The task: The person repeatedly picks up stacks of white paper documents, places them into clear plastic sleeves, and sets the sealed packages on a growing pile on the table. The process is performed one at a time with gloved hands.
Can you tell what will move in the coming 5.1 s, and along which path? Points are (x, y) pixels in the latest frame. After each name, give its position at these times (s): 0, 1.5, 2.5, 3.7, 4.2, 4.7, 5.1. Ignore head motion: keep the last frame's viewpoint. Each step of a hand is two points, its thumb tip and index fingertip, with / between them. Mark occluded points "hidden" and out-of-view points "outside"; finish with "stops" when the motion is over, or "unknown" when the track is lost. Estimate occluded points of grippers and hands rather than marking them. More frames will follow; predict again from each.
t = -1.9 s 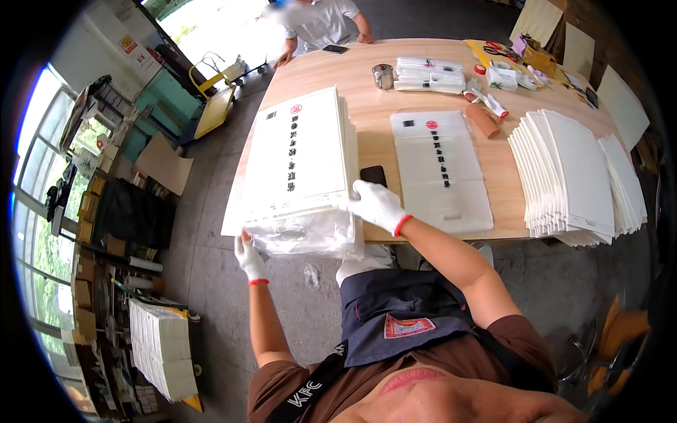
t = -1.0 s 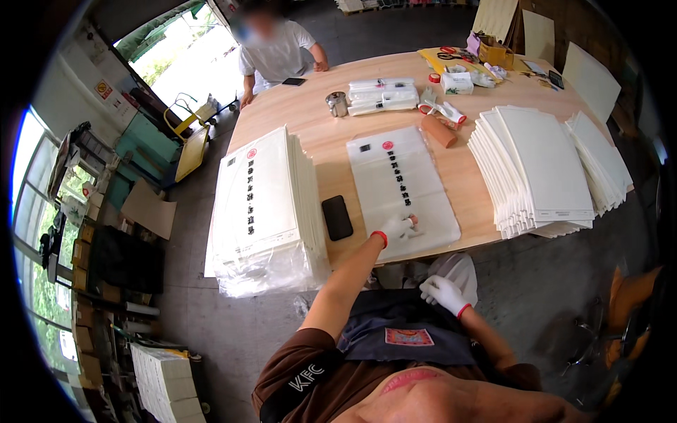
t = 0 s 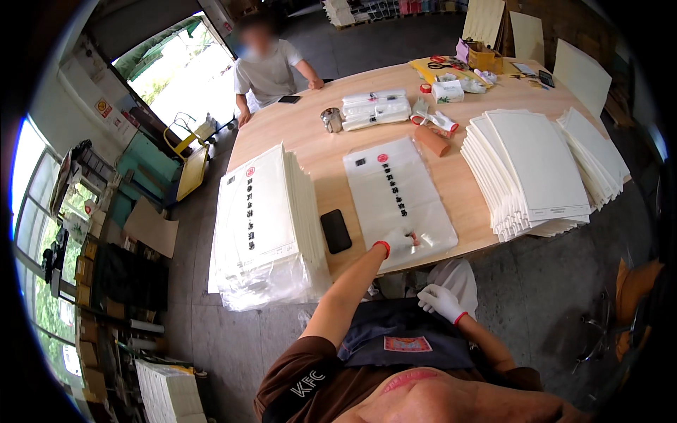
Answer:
clear printed plastic sleeve: (399, 201) (399, 199) (400, 202) (411, 214) (398, 254) (402, 252) (395, 241)
white paper document set: (541, 164) (541, 164) (483, 216) (421, 225) (398, 258) (402, 253) (394, 235)
left hand: (416, 243)/(414, 243) (445, 261)/(454, 250) (450, 237)/(448, 221) (462, 277)/(482, 269) (373, 304)/(372, 302) (360, 317)/(355, 317) (353, 314)/(351, 312)
right hand: (421, 295)/(422, 299) (415, 244)/(413, 235) (519, 250)/(511, 237) (413, 237)/(419, 217) (446, 286)/(456, 287) (449, 308)/(457, 312) (448, 275)/(448, 274)

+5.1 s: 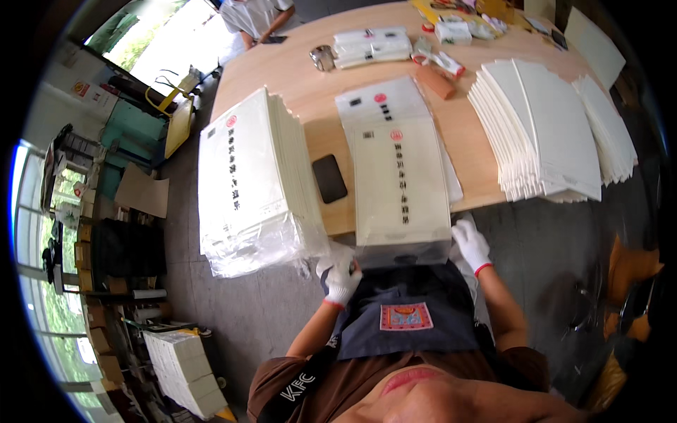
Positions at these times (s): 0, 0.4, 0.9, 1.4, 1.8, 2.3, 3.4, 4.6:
clear printed plastic sleeve: (402, 190) (400, 198) (266, 168) (239, 174) stops
white paper document set: (401, 183) (398, 190) (261, 155) (239, 167) stops
clear printed plastic sleeve: (387, 109) (387, 109) (387, 109) (387, 109) (402, 148) (391, 147) (401, 136) (401, 170)
white paper document set: (557, 127) (557, 127) (557, 127) (557, 127) (557, 127) (557, 127) (557, 127) (498, 191)
left hand: (354, 266)/(351, 264) (358, 241)/(358, 242) (224, 246)/(232, 242) (316, 252)/(320, 252) (421, 195)/(415, 191) (403, 156)/(405, 157) (428, 195)/(433, 189) (454, 201)/(458, 170)
right hand: (455, 232)/(454, 230) (450, 270)/(448, 270) (339, 184)/(336, 181) (329, 251)/(344, 235) (430, 247)/(427, 252) (417, 165)/(415, 169) (501, 191)/(510, 190) (498, 222)/(501, 212)

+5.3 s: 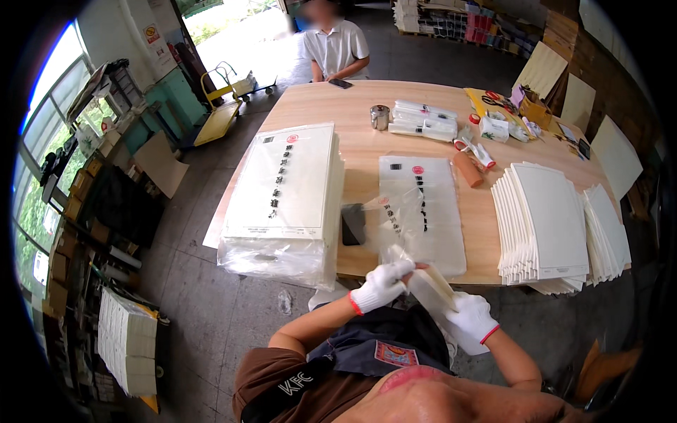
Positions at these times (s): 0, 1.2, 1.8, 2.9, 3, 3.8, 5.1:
clear printed plastic sleeve: (391, 227) (410, 257) (410, 271) (280, 192) (279, 189) (283, 183) (283, 183)
white paper document set: (444, 304) (408, 270) (408, 272) (282, 183) (281, 182) (284, 178) (284, 178)
clear printed plastic sleeve: (422, 211) (422, 211) (422, 211) (422, 211) (422, 211) (431, 214) (488, 231)
left hand: (407, 279)/(424, 270) (390, 310)/(392, 301) (358, 323)/(355, 323) (210, 231)/(217, 235) (215, 238)/(221, 242) (421, 257)/(419, 257) (460, 287)/(466, 282)
right hand: (447, 311)/(454, 306) (447, 298)/(454, 297) (436, 345)/(440, 346) (316, 223)/(330, 239) (313, 224)/(331, 241) (412, 313)/(411, 321) (433, 271)/(434, 270)

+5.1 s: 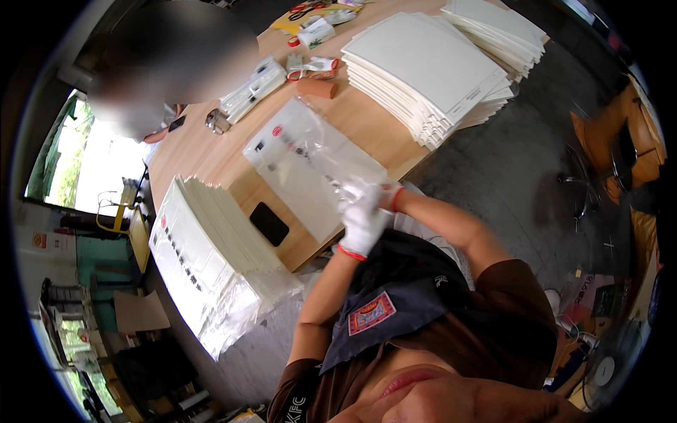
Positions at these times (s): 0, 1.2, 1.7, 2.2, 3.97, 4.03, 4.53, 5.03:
clear printed plastic sleeve: (317, 164) (321, 218) (289, 238) (303, 222) (285, 215) (283, 215) (296, 185) (322, 202)
white paper document set: (428, 67) (401, 131) (369, 202) (365, 187) (367, 207) (368, 208) (336, 174) (340, 215)
left hand: (385, 198)/(386, 189) (411, 203)/(390, 163) (281, 202)/(282, 173) (320, 198)/(323, 188) (320, 209)/(329, 194) (335, 224)/(343, 208) (397, 209)/(407, 198) (371, 256)/(374, 252)
right hand: (357, 200)/(359, 197) (410, 172)/(413, 163) (420, 210)/(426, 202) (415, 217)/(423, 203) (399, 207)/(403, 196) (398, 209)/(398, 200) (361, 203)/(352, 194) (390, 214)/(388, 194)

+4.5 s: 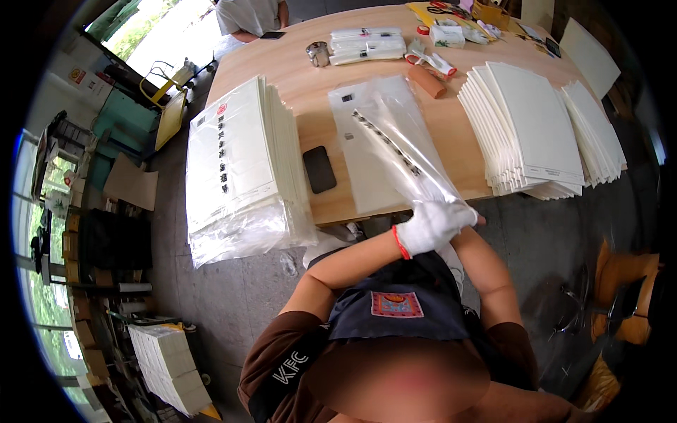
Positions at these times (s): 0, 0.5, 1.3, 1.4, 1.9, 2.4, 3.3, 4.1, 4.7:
clear printed plastic sleeve: (391, 150) (391, 180) (389, 183) (386, 179) (379, 187) (364, 178) (231, 156) stops
white paper document set: (407, 164) (393, 201) (388, 185) (387, 173) (378, 178) (362, 169) (232, 150) stops
clear printed plastic sleeve: (381, 137) (381, 137) (381, 137) (381, 137) (381, 137) (381, 137) (381, 137) (397, 142) (397, 143)
left hand: (456, 226)/(470, 221) (401, 252)/(406, 250) (342, 240)/(338, 241) (341, 239)/(338, 239) (320, 266)/(315, 259) (339, 216)/(337, 216) (378, 208)/(375, 204) (400, 178)/(395, 180) (386, 156)/(386, 157)
right hand: (416, 202)/(412, 189) (436, 227)/(445, 209) (434, 256)/(443, 261) (432, 261)/(439, 265) (417, 221)/(412, 220) (407, 210)/(398, 204) (377, 226)/(375, 233) (418, 211)/(411, 219) (404, 165)/(401, 171)

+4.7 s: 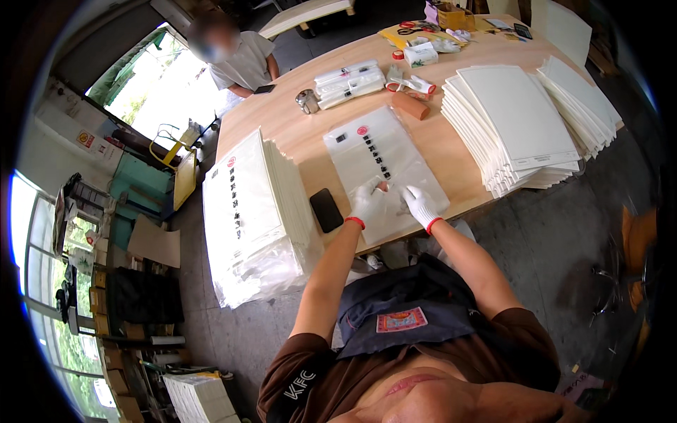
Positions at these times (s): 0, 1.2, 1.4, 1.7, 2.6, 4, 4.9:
clear printed plastic sleeve: (383, 172) (381, 166) (386, 163) (417, 180) (403, 186) (374, 218) (380, 212)
white paper document set: (521, 114) (521, 114) (520, 117) (522, 119) (460, 174) (392, 241) (389, 202)
left hand: (384, 185)/(384, 187) (417, 204)/(419, 195) (429, 191)/(434, 180) (481, 170)/(486, 165) (376, 152)/(386, 140) (362, 285)/(355, 289) (371, 267)/(369, 266)
right hand: (402, 190)/(402, 197) (466, 206)/(470, 196) (511, 171)/(519, 160) (518, 164)/(524, 167) (485, 222)/(492, 216) (445, 265)/(454, 264) (450, 233)/(449, 230)

